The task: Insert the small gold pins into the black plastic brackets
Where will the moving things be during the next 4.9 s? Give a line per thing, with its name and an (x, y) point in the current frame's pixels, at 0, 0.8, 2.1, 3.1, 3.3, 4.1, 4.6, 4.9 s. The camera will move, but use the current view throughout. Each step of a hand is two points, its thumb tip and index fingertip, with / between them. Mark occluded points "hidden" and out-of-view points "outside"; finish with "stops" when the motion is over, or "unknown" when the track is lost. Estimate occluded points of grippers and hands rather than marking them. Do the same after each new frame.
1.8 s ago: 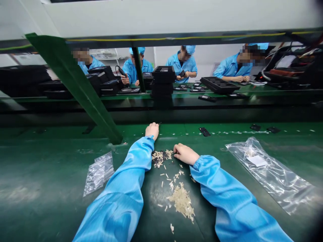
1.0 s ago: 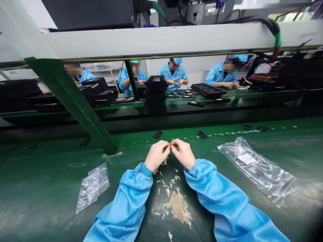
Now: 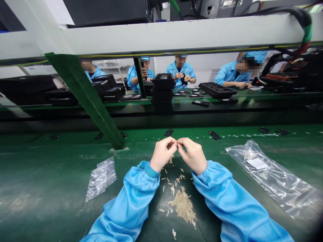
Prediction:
black plastic bracket: (123, 135) (123, 135) (123, 135) (123, 135) (123, 135) (123, 135) (148, 135) (152, 130)
small gold pin: (177, 143) (177, 144) (176, 143) (178, 146) (178, 146) (180, 149) (182, 145) (181, 144)
left hand: (176, 145)/(177, 148) (176, 146)/(176, 149) (174, 145)/(173, 150) (175, 148)/(175, 153) (174, 148)/(174, 152) (177, 147)/(177, 153) (150, 135)/(150, 132) (156, 130)/(156, 128)
right hand: (180, 144)/(176, 146) (179, 144)/(176, 147) (186, 144)/(185, 148) (180, 148)/(179, 150) (182, 146)/(181, 151) (183, 147)/(182, 151) (185, 144)/(185, 147) (184, 144)/(184, 147)

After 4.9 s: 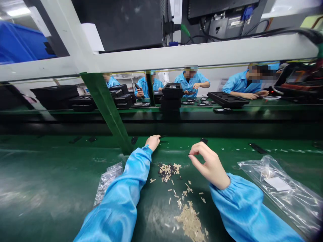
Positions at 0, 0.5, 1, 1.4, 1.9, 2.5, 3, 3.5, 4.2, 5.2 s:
black plastic bracket: (159, 138) (194, 147) (194, 148) (192, 148) (193, 149) (191, 149) (191, 149) (195, 150) (195, 152) (198, 154)
small gold pin: (189, 155) (202, 151) (201, 153) (199, 154) (201, 157) (201, 156) (202, 155) (203, 157) (202, 164) (206, 174)
left hand: (164, 138)/(163, 136) (191, 156)/(186, 160) (190, 160)/(188, 166) (189, 159)/(187, 167) (188, 158)/(187, 167) (188, 160)/(186, 167) (188, 159)/(185, 167) (188, 159)/(184, 166) (187, 159)/(188, 158) (193, 161)/(191, 162)
right hand: (192, 154)/(193, 158) (207, 152)/(208, 155) (204, 155)/(206, 159) (202, 156)/(203, 161) (202, 155)/(204, 159) (200, 156)/(204, 158) (202, 155)/(203, 157) (203, 157)/(206, 162) (203, 163)/(207, 168) (204, 166)/(207, 172)

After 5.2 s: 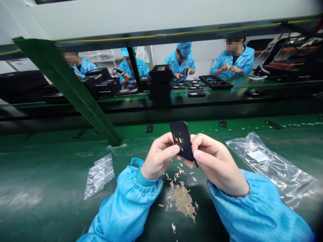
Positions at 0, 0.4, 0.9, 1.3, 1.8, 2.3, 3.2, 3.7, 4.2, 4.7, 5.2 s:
black plastic bracket: (182, 141) (184, 139) (183, 138) (183, 139) (182, 144) (179, 140) (178, 141) (186, 124) (197, 128) (191, 131) (191, 131)
left hand: (181, 147)/(180, 148) (184, 146)/(184, 147) (188, 146)/(188, 146) (187, 146)/(189, 147) (189, 149)/(193, 147) (182, 148)/(183, 147) (181, 149)/(179, 152) (174, 133)/(175, 130) (167, 146)/(168, 145) (170, 152)/(168, 150) (169, 147)/(170, 149)
right hand: (193, 151)/(196, 157) (197, 148)/(197, 154) (198, 143)/(197, 152) (200, 139)/(198, 150) (199, 137)/(195, 146) (204, 139)/(198, 154) (198, 152)/(196, 165) (189, 129)/(190, 134) (201, 133)/(204, 130) (178, 154)/(177, 151) (175, 160)/(174, 159)

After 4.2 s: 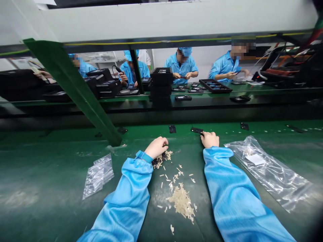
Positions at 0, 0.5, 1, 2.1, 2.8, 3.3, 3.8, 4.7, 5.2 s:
black plastic bracket: (197, 130) (224, 131) stops
black plastic bracket: (122, 130) (122, 130) (122, 130) (122, 130) (122, 130) (122, 130) (122, 130) (122, 130) (151, 129)
small gold pin: hidden hidden hidden (175, 137) (179, 139) (177, 140) (176, 141) (177, 145) (183, 139)
left hand: (167, 148)/(168, 147) (170, 153)/(167, 152) (169, 149)/(170, 151) (176, 139)/(174, 143) (176, 142)/(176, 145) (175, 142)/(174, 147) (175, 142)/(174, 147) (176, 145)/(173, 148) (155, 131)/(154, 127)
right hand: (201, 136)/(203, 133) (177, 155)/(176, 153) (174, 161)/(174, 161) (180, 141)/(176, 132) (184, 139)/(182, 131) (179, 141)/(179, 145) (178, 142)/(178, 145) (181, 145)/(178, 146) (186, 139)/(186, 142)

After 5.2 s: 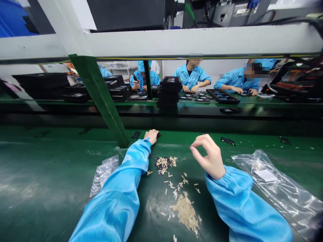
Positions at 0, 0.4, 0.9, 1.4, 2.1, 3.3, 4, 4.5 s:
black plastic bracket: (157, 134) (160, 134) (189, 138) (190, 141) (191, 142) (191, 142) (191, 144) (189, 147)
small gold pin: (191, 147) (190, 148) (203, 143) (202, 145) (202, 147) (202, 147) (205, 150) (202, 159)
left hand: (162, 136)/(161, 133) (162, 135)/(161, 132) (189, 142)/(190, 138) (190, 146)/(192, 146) (189, 148)/(190, 153) (189, 148)/(190, 149) (190, 149)/(192, 146) (188, 146)/(189, 150)
right hand: (194, 147)/(194, 149) (193, 147)/(192, 151) (205, 143)/(208, 148) (203, 147)/(207, 152) (204, 146)/(204, 152) (205, 150)/(205, 153) (208, 152)/(210, 158) (205, 161)/(209, 167)

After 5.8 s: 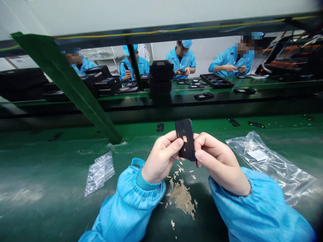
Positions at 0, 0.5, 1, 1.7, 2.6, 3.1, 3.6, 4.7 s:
black plastic bracket: (186, 140) (185, 139) (184, 141) (180, 137) (190, 123) (199, 127) (193, 129) (193, 129)
left hand: (187, 139)/(190, 142) (186, 137)/(191, 141) (186, 139)/(191, 145) (182, 140)/(186, 138) (175, 127)/(171, 122) (161, 123)/(162, 120) (169, 148)/(170, 146) (170, 144)/(170, 146)
right hand: (197, 150)/(200, 159) (197, 148)/(198, 155) (198, 149)/(196, 148) (207, 150)/(195, 154) (186, 130)/(187, 134) (201, 133)/(202, 130) (175, 151)/(174, 147) (173, 146)/(173, 144)

